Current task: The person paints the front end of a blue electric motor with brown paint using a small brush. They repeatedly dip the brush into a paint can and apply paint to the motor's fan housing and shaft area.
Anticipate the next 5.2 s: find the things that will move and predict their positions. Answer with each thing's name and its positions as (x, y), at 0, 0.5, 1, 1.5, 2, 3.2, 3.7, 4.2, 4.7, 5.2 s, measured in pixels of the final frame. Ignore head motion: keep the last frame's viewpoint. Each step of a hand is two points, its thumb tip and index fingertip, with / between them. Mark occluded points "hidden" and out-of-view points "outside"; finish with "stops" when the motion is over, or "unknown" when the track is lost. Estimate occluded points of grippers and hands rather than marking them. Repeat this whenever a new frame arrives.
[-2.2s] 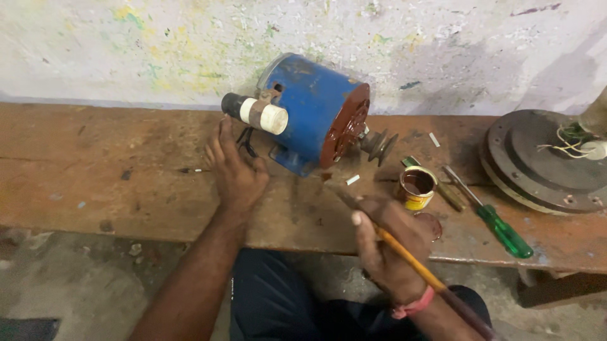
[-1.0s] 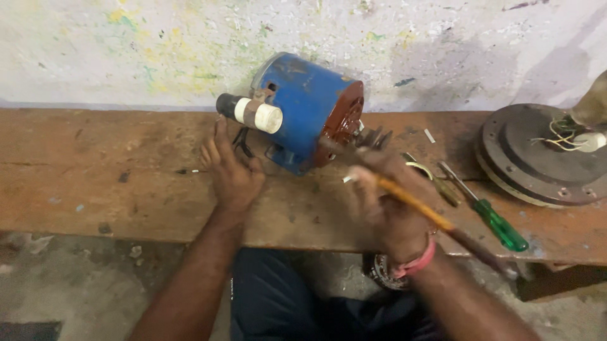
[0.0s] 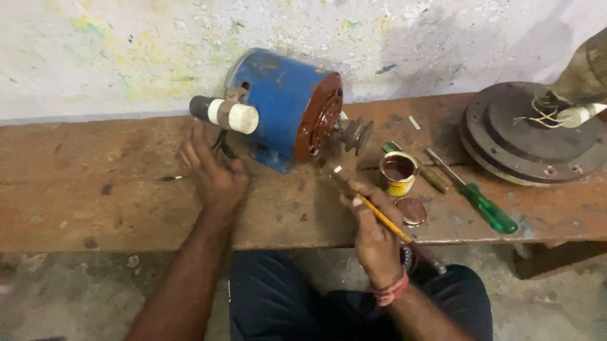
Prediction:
paintbrush with orange handle: (381, 217) (381, 206) (375, 206) (389, 208) (388, 210) (364, 211) (361, 223) (460, 69) (406, 68) (424, 67)
right hand: (358, 195)/(352, 180) (357, 186)/(351, 174) (352, 188)/(345, 178) (359, 181)/(354, 168) (359, 182)/(354, 172) (346, 190)/(344, 176) (342, 196)/(340, 186) (441, 65)/(443, 72) (386, 76)/(381, 87) (403, 66)/(395, 77)

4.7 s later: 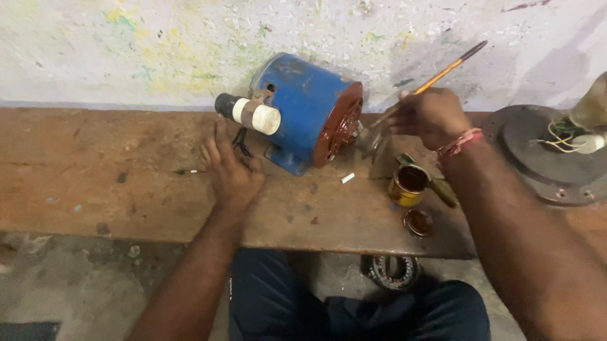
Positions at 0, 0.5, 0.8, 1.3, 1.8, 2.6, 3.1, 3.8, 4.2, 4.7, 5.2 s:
paintbrush with orange handle: (425, 86) (443, 87) (461, 83) (467, 108) (477, 110) (450, 159) (401, 210) (381, 222) (410, 202) (462, 96) (457, 105)
right hand: (405, 92)/(399, 103) (423, 84)/(414, 94) (431, 81)/(429, 84) (426, 103)/(431, 109) (427, 108)/(435, 110) (398, 148)/(408, 148) (377, 187)/(377, 185) (373, 213)/(364, 196) (383, 174)/(385, 170) (420, 101)/(418, 102) (423, 103)/(419, 111)

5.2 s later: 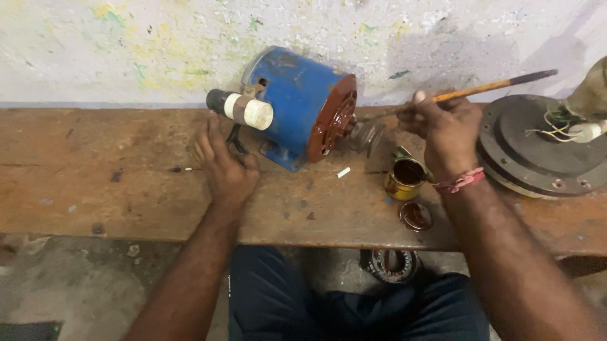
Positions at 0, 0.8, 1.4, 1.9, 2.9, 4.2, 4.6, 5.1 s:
paintbrush with orange handle: (455, 95) (448, 92) (451, 97) (472, 86) (376, 59) (381, 88) (387, 86) (378, 53)
right hand: (420, 94)/(416, 102) (407, 96)/(405, 104) (421, 94)/(415, 107) (410, 104)/(418, 105) (352, 89)/(371, 84) (346, 116)/(365, 113) (354, 111)/(372, 105) (352, 79)/(376, 73)

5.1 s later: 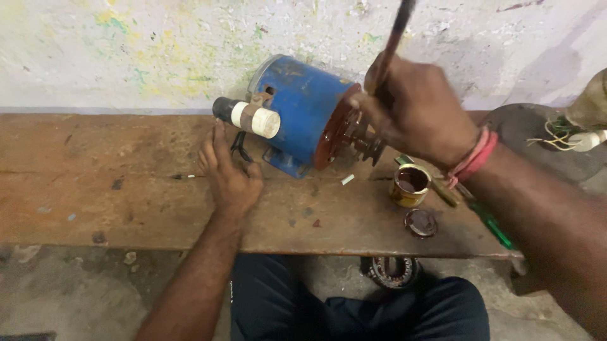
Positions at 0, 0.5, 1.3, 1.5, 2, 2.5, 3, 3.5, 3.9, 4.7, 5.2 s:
paintbrush with orange handle: (383, 66) (395, 59) (505, 156) (496, 156) (529, 167) (539, 174) (538, 196) (513, 111) (455, 54) (431, 51) (380, 119)
right hand: (357, 92)/(381, 86) (376, 71)/(396, 66) (445, 167)/(460, 162) (444, 168)/(456, 163) (499, 166)/(497, 169) (526, 169)/(526, 174) (533, 187)/(519, 195) (496, 99)/(484, 118) (419, 64)/(426, 67) (398, 66)/(410, 67) (363, 149)/(369, 146)

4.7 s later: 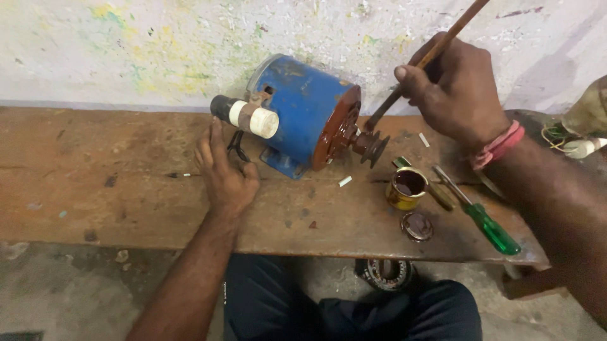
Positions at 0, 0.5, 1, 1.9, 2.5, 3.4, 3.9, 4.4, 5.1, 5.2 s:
paintbrush with orange handle: (432, 55) (379, 122) (349, 155) (483, 94) (381, 263) (318, 202) (334, 205) (339, 159) (378, 104) (376, 73)
left hand: (244, 163)/(215, 119) (245, 158)/(215, 118) (245, 162)/(217, 119) (246, 164)/(216, 121) (336, 233)/(335, 198) (361, 177)/(354, 167) (361, 194)/(356, 182) (382, 152)/(376, 144) (403, 124)/(389, 117) (395, 119)/(381, 116)
right hand: (399, 69)/(410, 71) (361, 151)/(368, 149) (346, 153)/(362, 151) (415, 109)/(424, 109) (365, 245)/(367, 231) (590, 230)/(559, 229) (564, 229)/(574, 221) (568, 228)/(565, 224) (554, 224)/(554, 223) (552, 228)/(557, 225)

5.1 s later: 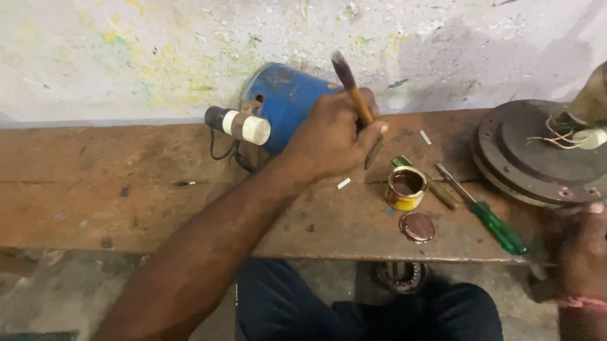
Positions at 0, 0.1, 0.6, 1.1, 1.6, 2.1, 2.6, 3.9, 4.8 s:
paintbrush with orange handle: (359, 104) (357, 75) (368, 72) (359, 106) (363, 103) (368, 107) (339, 160) (307, 174) (305, 155)
left hand: (385, 122)/(371, 116) (379, 118)/(366, 115) (387, 110)/(376, 109) (387, 127)/(373, 128) (378, 130)/(364, 125) (381, 137)/(370, 131) (364, 162)/(352, 153) (334, 165)/(332, 154) (337, 148)/(332, 139)
right hand: (573, 219)/(574, 217) (572, 222)/(578, 219) (592, 215)/(578, 217) (586, 215)/(567, 223) (562, 229)/(588, 222) (562, 221)/(569, 219) (389, 124)/(393, 119) (366, 118)/(369, 117) (363, 117)/(369, 115)

